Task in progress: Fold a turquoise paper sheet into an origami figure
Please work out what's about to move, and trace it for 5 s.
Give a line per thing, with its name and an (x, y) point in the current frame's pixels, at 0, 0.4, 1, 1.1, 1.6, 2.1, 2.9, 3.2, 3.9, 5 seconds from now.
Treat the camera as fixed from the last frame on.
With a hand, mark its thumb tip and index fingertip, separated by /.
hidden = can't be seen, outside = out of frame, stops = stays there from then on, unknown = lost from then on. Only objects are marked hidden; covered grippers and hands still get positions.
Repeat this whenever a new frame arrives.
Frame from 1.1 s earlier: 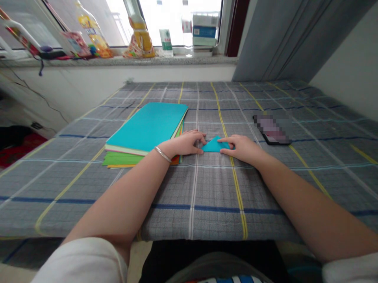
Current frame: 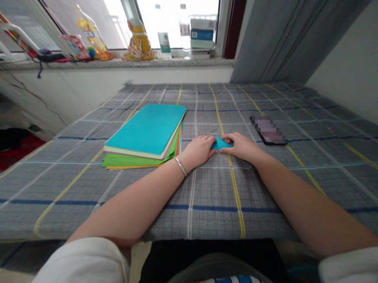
left hand: (217, 151)/(216, 142) (215, 152)/(216, 138) (214, 149)/(213, 136) (214, 149)/(213, 136) (215, 146)/(210, 144) (212, 144)/(213, 140) (217, 146)/(220, 136) (219, 150)/(220, 136) stops
right hand: (220, 151)/(220, 141) (221, 152)/(223, 151) (219, 150)/(221, 148) (219, 151)/(223, 149) (218, 148)/(222, 147) (222, 145)/(219, 138) (220, 146)/(217, 139) (219, 150)/(219, 137) (231, 149)/(226, 137) (221, 145)/(217, 134)

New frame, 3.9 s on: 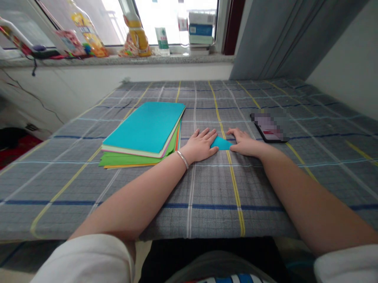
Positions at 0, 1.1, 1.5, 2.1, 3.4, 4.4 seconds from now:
left hand: (218, 148)/(219, 134) (217, 148)/(218, 132) (207, 148)/(213, 134) (200, 148)/(210, 136) (220, 151)/(227, 140) (220, 151)/(226, 140)
right hand: (231, 147)/(226, 135) (220, 143)/(216, 131) (221, 144)/(216, 132) unknown

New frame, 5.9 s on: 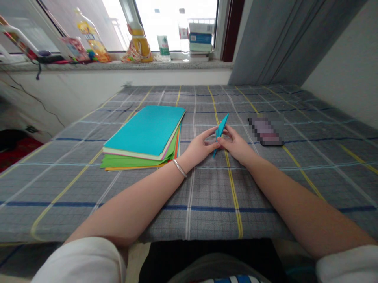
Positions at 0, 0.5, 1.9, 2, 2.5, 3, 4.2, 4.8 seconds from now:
folded turquoise origami paper: (221, 132) (217, 138) (216, 147) (216, 147) (217, 146) (217, 146) (219, 145) (217, 147)
left hand: (221, 144)/(220, 128) (214, 142)/(213, 123) (217, 144)/(214, 130) (217, 146)/(214, 131) (215, 149)/(216, 135) (218, 153)/(216, 134) (210, 140)/(216, 137) (205, 147)/(214, 137)
right hand: (216, 139)/(218, 122) (218, 141)/(219, 121) (219, 144)/(214, 140) (218, 146)/(213, 139) (216, 151)/(213, 138) (219, 142)/(213, 134) (223, 137)/(218, 132) (221, 150)/(214, 139)

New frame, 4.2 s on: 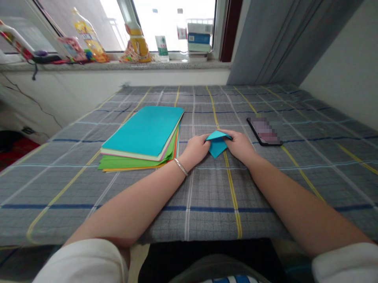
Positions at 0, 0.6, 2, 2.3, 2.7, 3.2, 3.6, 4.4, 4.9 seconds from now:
folded turquoise origami paper: (217, 145) (215, 147) (217, 150) (217, 150) (216, 151) (217, 149) (216, 149) (216, 147) (213, 135)
left hand: (209, 140)/(215, 137) (204, 147)/(213, 137) (216, 154)/(217, 141) (216, 153)/(216, 141) (218, 153)/(216, 140) (215, 153)/(211, 140) (213, 156)/(205, 148) (213, 149)/(207, 142) (210, 135)/(205, 134)
right hand: (222, 137)/(216, 132) (220, 150)/(212, 139) (215, 156)/(217, 143) (216, 156)/(216, 142) (217, 146)/(216, 142) (221, 155)/(219, 143) (230, 156)/(225, 156) (212, 159)/(217, 142) (212, 148)/(213, 145)

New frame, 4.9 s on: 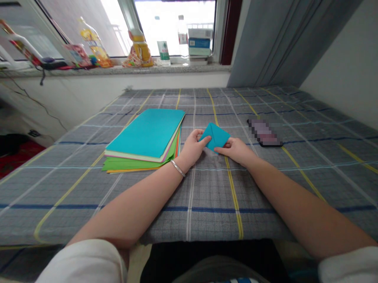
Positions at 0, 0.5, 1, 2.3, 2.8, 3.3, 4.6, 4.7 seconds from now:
left hand: (211, 137)/(206, 136) (213, 137)/(211, 141) (217, 143)/(213, 143) (215, 141)/(216, 138) (217, 142)/(216, 141) (214, 139)/(214, 138) (205, 135)/(210, 132) (202, 136)/(209, 134)
right hand: (213, 149)/(214, 146) (216, 150)/(215, 150) (219, 147)/(220, 147) (219, 141)/(218, 138) (219, 140)/(217, 141) (222, 138)/(220, 139) (228, 138)/(222, 138) (230, 137)/(224, 137)

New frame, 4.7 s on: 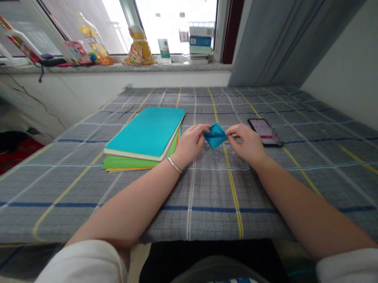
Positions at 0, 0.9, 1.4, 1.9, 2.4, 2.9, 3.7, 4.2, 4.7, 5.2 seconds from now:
folded turquoise origami paper: (216, 136) (214, 137) (216, 137) (215, 142) (215, 146) stops
left hand: (202, 135)/(210, 133) (200, 139)/(198, 136) (197, 135)/(194, 136) (195, 130)/(192, 139) (195, 139)/(189, 141) (205, 140)/(207, 137) (214, 146)/(215, 136) (210, 150)/(210, 137) (200, 149)/(200, 138) (191, 140)/(194, 136)
right hand: (230, 137)/(225, 136) (231, 137)/(233, 138) (235, 133)/(239, 135) (234, 138)/(237, 139) (234, 142)/(235, 142) (227, 140)/(225, 140) (214, 149)/(214, 136) (224, 149)/(220, 138) (230, 148)/(228, 137) (236, 138)/(232, 140)

